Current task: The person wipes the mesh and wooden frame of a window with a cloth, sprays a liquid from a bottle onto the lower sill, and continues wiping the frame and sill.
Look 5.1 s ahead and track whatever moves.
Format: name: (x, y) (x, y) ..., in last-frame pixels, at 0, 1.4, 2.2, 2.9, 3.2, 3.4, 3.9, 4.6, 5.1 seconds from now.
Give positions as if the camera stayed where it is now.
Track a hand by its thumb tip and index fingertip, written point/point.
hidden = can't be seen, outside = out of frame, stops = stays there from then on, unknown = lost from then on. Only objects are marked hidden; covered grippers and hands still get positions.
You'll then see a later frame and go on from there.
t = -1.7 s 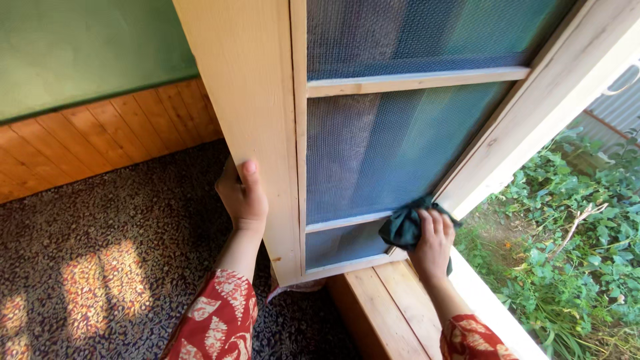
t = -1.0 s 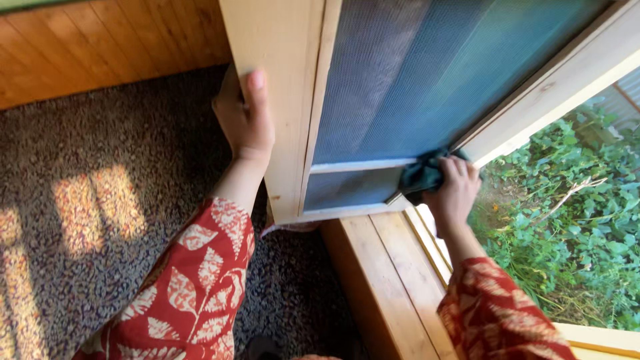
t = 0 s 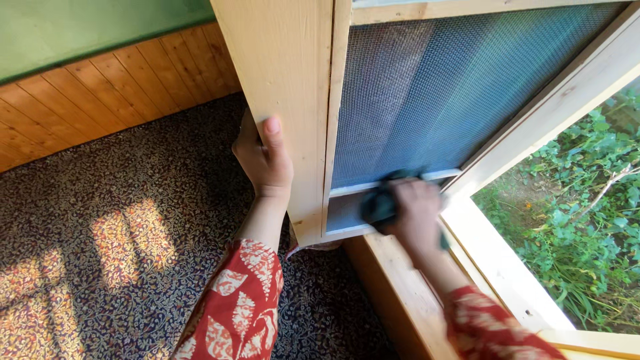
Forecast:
dark green cloth: (387, 203) (421, 115) (338, 204) (347, 198) (384, 53) (379, 85) (365, 299) outside (442, 329)
left hand: (270, 121)/(272, 104) (272, 111)/(279, 112) (269, 109)/(276, 106) (259, 109)/(268, 108) (257, 109)/(264, 110) (256, 109)/(261, 101) (278, 124)/(233, 105) outside/(519, 347) (440, 328)/(444, 309)
right hand: (383, 218)/(391, 186) (395, 129)/(464, 98) (341, 220)/(335, 186) (344, 218)/(322, 195) (379, 68)/(359, 26) (345, 119)/(331, 94) (380, 310)/(370, 289) outside outside

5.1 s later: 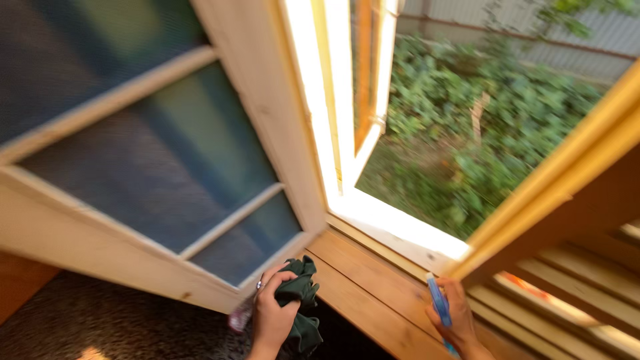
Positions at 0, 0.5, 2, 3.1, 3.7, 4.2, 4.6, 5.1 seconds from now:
dark green cloth: (299, 295) (147, 313) (153, 300) (236, 286) (205, 190) (127, 203) (222, 142) (192, 180)
blue spray bottle: (442, 312) (239, 290) (299, 282) (429, 290) hidden hidden hidden hidden
left hand: (298, 295)/(292, 279) (148, 314)/(134, 306) (148, 304)/(137, 284) (227, 283)/(228, 269) (21, 245)/(3, 229) outside/(14, 195) outside/(15, 190) (7, 187)/(37, 193)
right hand: (434, 303)/(438, 285) (219, 294)/(214, 274) (286, 297)/(278, 273) (401, 281)/(410, 275) (223, 183)/(205, 152) (151, 218)/(114, 197) (222, 143)/(224, 125) (213, 191)/(191, 193)

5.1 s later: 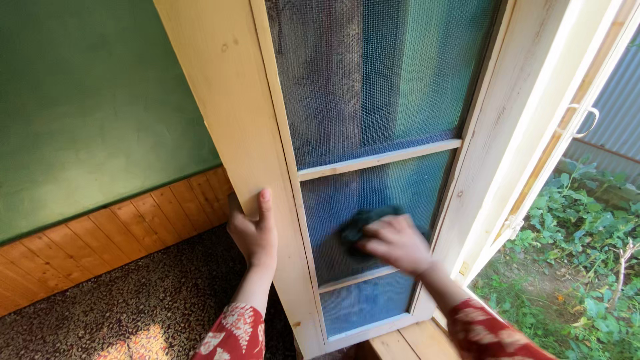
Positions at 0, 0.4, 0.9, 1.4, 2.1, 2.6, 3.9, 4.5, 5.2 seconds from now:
dark green cloth: (366, 231) (320, 199) (399, 180) (326, 202) (409, 258) (343, 289) (320, 264) (300, 213) (307, 229)
left hand: (265, 192)/(262, 198) (265, 192)/(252, 190) (261, 193)/(252, 191) (266, 195)/(255, 194) (268, 200)/(254, 191) (270, 199)/(257, 195) (262, 194)/(252, 192) (260, 197)/(247, 195) (256, 200)/(244, 193)
right hand: (377, 247)/(363, 243) (325, 216)/(332, 195) (397, 185)/(411, 170) (331, 219)/(325, 206) (412, 261)/(416, 251) (350, 307)/(334, 287) (316, 274)/(321, 261) (300, 224)/(302, 210) (315, 245)/(309, 225)

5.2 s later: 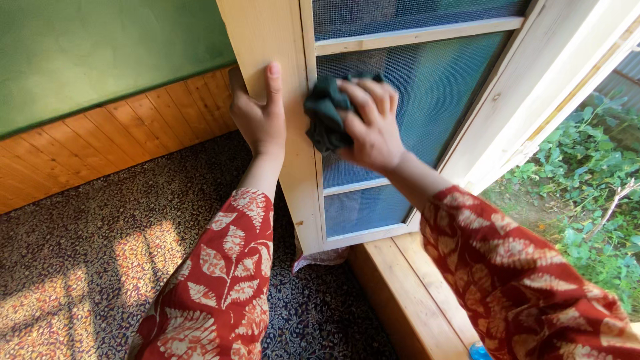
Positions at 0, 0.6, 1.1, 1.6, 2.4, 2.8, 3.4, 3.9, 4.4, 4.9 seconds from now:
dark green cloth: (331, 112) (339, 128) (472, 84) (442, 159) (420, 195) (408, 195) (336, 206) (353, 237) (423, 209) (420, 197)
left hand: (274, 65)/(257, 60) (279, 68)/(262, 67) (280, 69)/(265, 71) (283, 67)/(266, 69) (282, 66)/(264, 67) (281, 66)/(264, 65) (283, 67)/(266, 65) (283, 69)/(265, 67) stops
right hand: (338, 134)/(335, 107) (342, 138)/(348, 116) (468, 91)/(480, 71) (440, 164)/(451, 150) (424, 179)/(438, 174) (415, 189)/(439, 170) (339, 217)/(336, 186) (356, 219)/(369, 192) (434, 202)/(443, 183) (429, 188)/(442, 172)

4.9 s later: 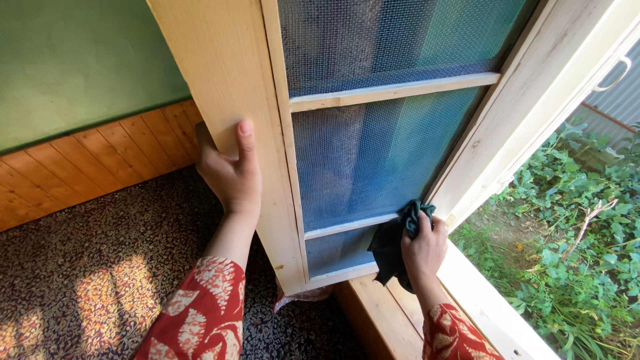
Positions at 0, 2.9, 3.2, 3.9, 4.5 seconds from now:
dark green cloth: (400, 238) hidden (295, 250) (312, 159) (463, 95)

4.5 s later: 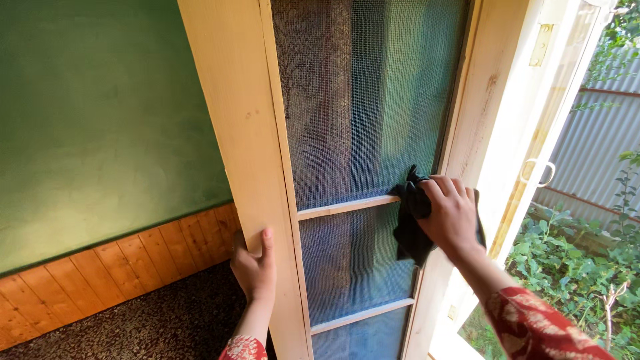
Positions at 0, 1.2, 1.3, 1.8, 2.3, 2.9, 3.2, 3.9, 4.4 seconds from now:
dark green cloth: (417, 215) (450, 169) (435, 238) outside outside outside outside outside outside
left hand: (268, 230)/(256, 231) (232, 244)/(216, 241) (229, 263)/(210, 254) outside outside outside outside outside (275, 310)/(261, 289)
right hand: (411, 205)/(415, 185) (434, 179)/(465, 154) (422, 240)/(446, 219) outside/(412, 349) outside outside outside outside (328, 349)/(322, 344)

